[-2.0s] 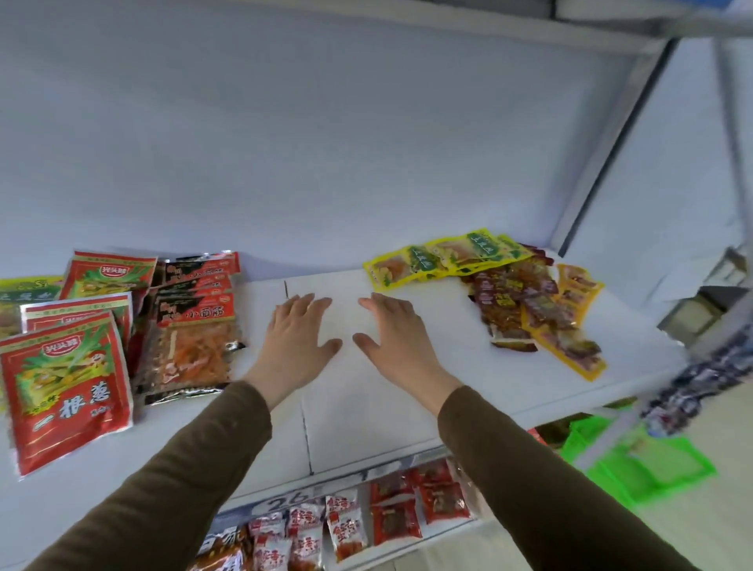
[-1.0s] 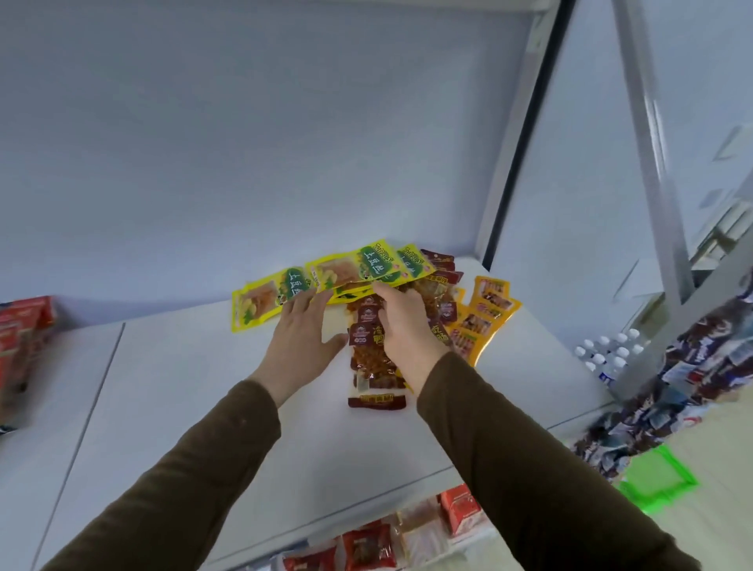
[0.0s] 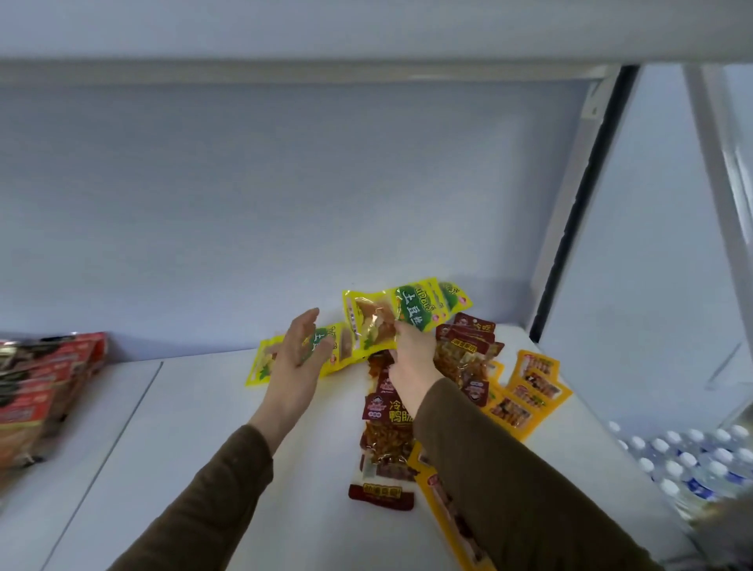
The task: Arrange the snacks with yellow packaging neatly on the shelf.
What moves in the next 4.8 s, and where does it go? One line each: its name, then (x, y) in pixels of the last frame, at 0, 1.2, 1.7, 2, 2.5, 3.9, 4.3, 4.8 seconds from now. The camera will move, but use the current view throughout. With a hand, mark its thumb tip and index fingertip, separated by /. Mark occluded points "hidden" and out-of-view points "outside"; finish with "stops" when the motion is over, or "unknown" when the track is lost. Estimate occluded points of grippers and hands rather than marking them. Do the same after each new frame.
bunch of yellow-green snack packets: (382, 316) (381, 335) (346, 341) (329, 359) (257, 396) (243, 405) (214, 429) (171, 408)
left hand: (329, 338)/(321, 312) (340, 363)/(345, 359) (302, 338)/(323, 334) (320, 343)/(317, 332) (266, 412)/(269, 386) (189, 393)/(235, 391) (192, 436)/(187, 405) (138, 413)/(150, 392)
right hand: (392, 326)/(399, 320) (428, 298)/(416, 297) (372, 338)/(361, 323) (347, 339)/(340, 323) (346, 358)/(348, 352) (250, 382)/(240, 380) (212, 410)/(241, 388) (151, 405)/(185, 384)

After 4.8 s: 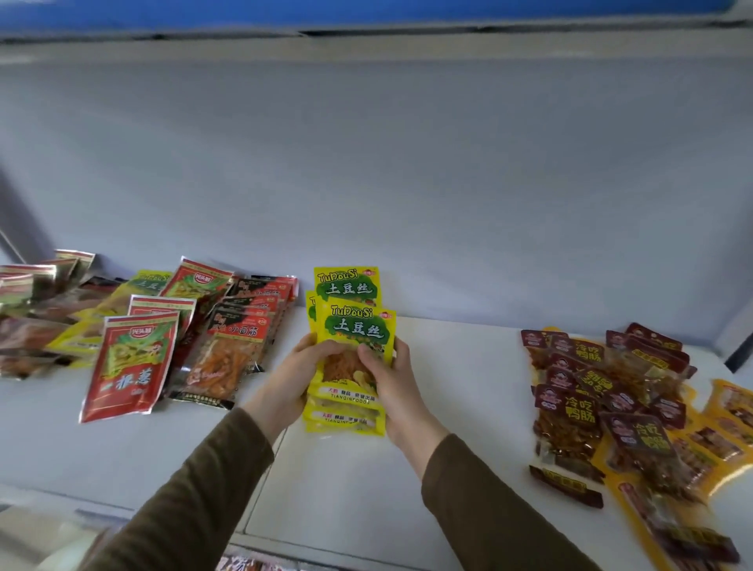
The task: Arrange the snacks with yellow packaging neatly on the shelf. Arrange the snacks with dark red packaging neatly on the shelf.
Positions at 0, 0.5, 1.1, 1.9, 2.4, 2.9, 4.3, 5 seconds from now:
bunch of yellow-green snack packets: (349, 353) (303, 347) (297, 347) (290, 353) stops
bunch of dark red snack packets: (588, 414) (588, 414) (588, 414) (588, 414) (588, 414) (580, 410) (564, 383) (572, 400)
left hand: (349, 350)/(350, 335) (300, 346)/(289, 311) (293, 341)/(284, 300) (403, 381)/(405, 341) (570, 437)/(543, 381) (567, 417)/(526, 342) (558, 354)/(547, 361) (602, 388)/(561, 360)
right hand: (357, 346)/(375, 335) (311, 334)/(334, 326) (309, 332)/(338, 317) (409, 382)/(435, 352) (629, 437)/(634, 400) (612, 434)/(677, 380) (593, 356)/(593, 356) (585, 358)/(584, 346)

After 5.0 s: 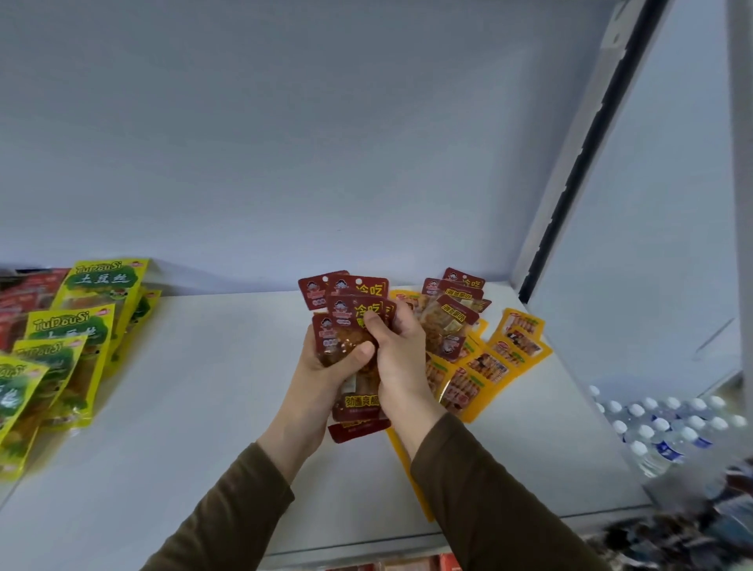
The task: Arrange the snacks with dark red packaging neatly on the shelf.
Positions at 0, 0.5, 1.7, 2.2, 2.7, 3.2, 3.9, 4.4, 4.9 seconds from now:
bunch of dark red snack packets: (355, 353) (336, 357) (274, 332) (195, 332) (174, 335) (170, 323) (154, 340) stops
bunch of dark red snack packets: (449, 308) (449, 308) (449, 308) (449, 308) (449, 308) (449, 308) (449, 308) (418, 326) (414, 321)
left hand: (368, 338)/(348, 315) (340, 343)/(334, 325) (285, 319)/(271, 311) (199, 319)/(176, 303) (176, 331)/(135, 304) (175, 332)/(159, 297) (398, 328)/(343, 286) (387, 325)/(347, 267) (388, 307)/(384, 301)
right hand: (369, 310)/(367, 298) (441, 311)/(466, 287) (304, 313)/(323, 306) (189, 309)/(212, 303) (185, 316)/(178, 303) (197, 318)/(193, 319) (436, 314)/(485, 284) (442, 307)/(483, 278) (439, 291)/(445, 290)

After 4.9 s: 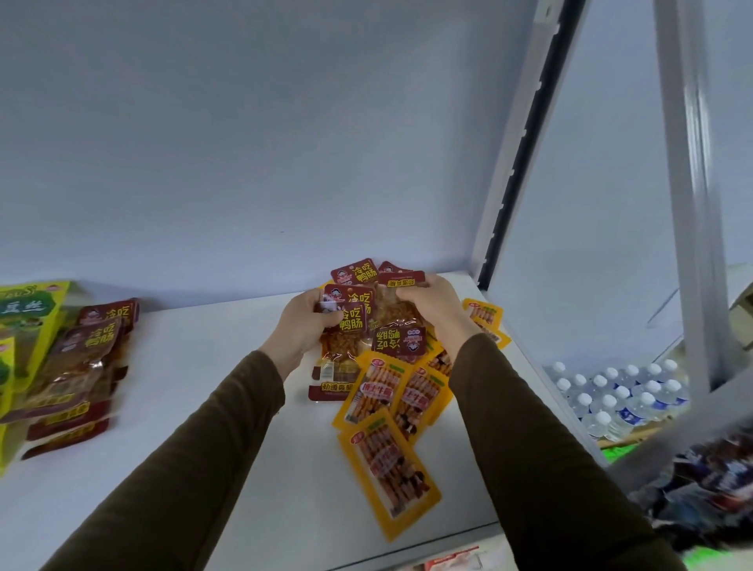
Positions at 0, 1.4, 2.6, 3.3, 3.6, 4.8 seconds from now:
bunch of dark red snack packets: (371, 321) (322, 315) (275, 354) (254, 343) (193, 351) (153, 350)
left hand: (342, 309)/(338, 303) (262, 278)/(288, 286) (281, 342)/(281, 329) (259, 317)/(235, 311) (214, 334)/(189, 317) (173, 342)/(126, 312)
right hand: (395, 287)/(401, 286) (334, 288)/(340, 279) (386, 289)/(411, 265) (269, 307)/(298, 291) (201, 325)/(228, 321) (173, 323)/(183, 314)

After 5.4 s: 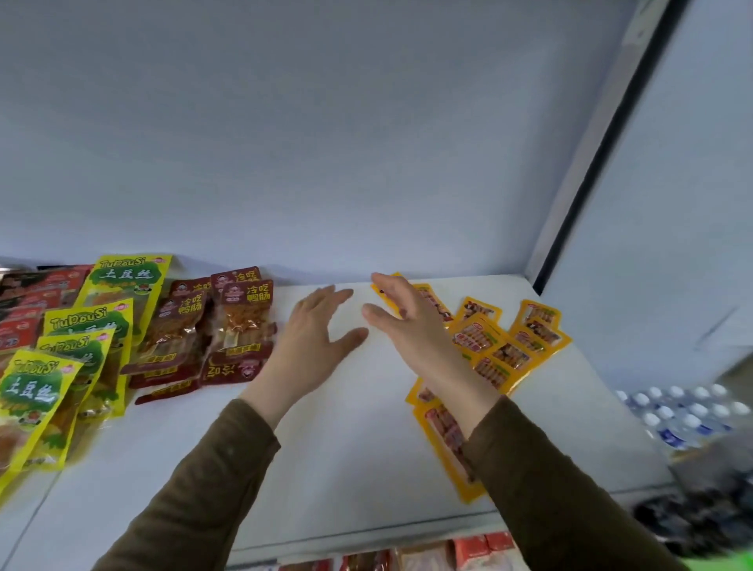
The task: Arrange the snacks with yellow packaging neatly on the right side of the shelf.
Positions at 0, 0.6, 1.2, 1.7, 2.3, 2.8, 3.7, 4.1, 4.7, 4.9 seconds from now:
bunch of orange-yellow snack packets: (453, 418) (488, 390) (477, 360) (458, 351) (418, 361) (387, 359) (361, 354) (392, 351) (372, 338) (363, 339)
left hand: (363, 327)/(348, 285) (472, 412)/(449, 313) (453, 377)/(445, 347) (441, 357)/(434, 333) (403, 362)/(399, 328) (369, 361)/(368, 335) (340, 348)/(350, 338) (339, 332)/(377, 332) (349, 337)/(353, 309) (325, 312)/(340, 305)
right hand: (363, 304)/(370, 273) (452, 426)/(522, 338) (456, 385)/(526, 324) (459, 359)/(462, 335) (414, 365)/(430, 315) (474, 321)/(471, 299) (458, 293)/(471, 255) (398, 320)/(421, 266) (376, 340)/(382, 322) (363, 348)/(369, 322)

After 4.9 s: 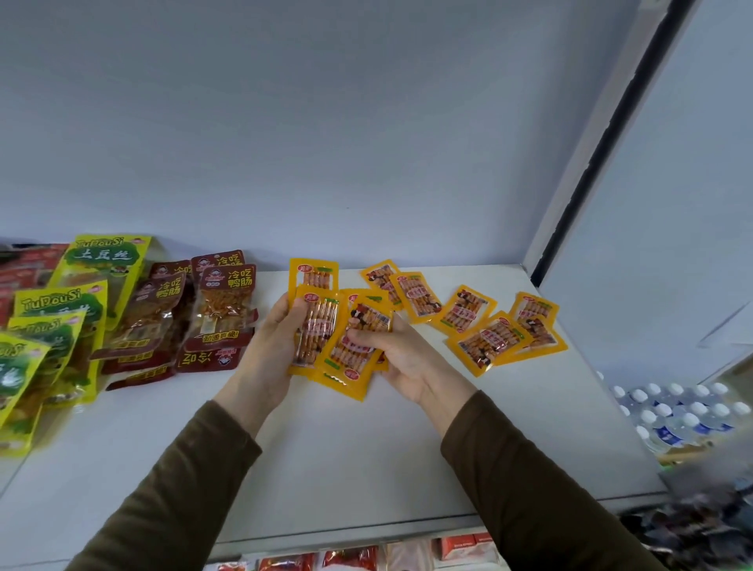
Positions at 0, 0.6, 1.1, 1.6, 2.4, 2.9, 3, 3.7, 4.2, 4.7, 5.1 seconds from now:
bunch of orange-yellow snack packets: (337, 331) (305, 301) (289, 312) (295, 316) stops
bunch of orange-yellow snack packets: (498, 331) (498, 331) (498, 331) (498, 331) (492, 319) (465, 307) (453, 306) (432, 301) (395, 318) (403, 324) (400, 324)
left hand: (304, 300)/(321, 292) (285, 268)/(288, 257) (285, 289)/(274, 265) (311, 272)/(301, 242) (424, 291)/(379, 250) (406, 295)/(376, 242) (406, 295)/(363, 245) (395, 270)/(407, 279) (377, 300)/(373, 294) (386, 306)/(382, 298) (387, 306)/(382, 299)
right hand: (343, 338)/(352, 311) (308, 292)/(310, 273) (319, 290)/(326, 272) (346, 282)/(349, 258) (444, 306)/(482, 288) (433, 307)/(453, 276) (432, 310)/(454, 274) (403, 292)/(405, 257) (462, 369)/(514, 287) (458, 317)/(511, 274) (463, 314)/(505, 262)

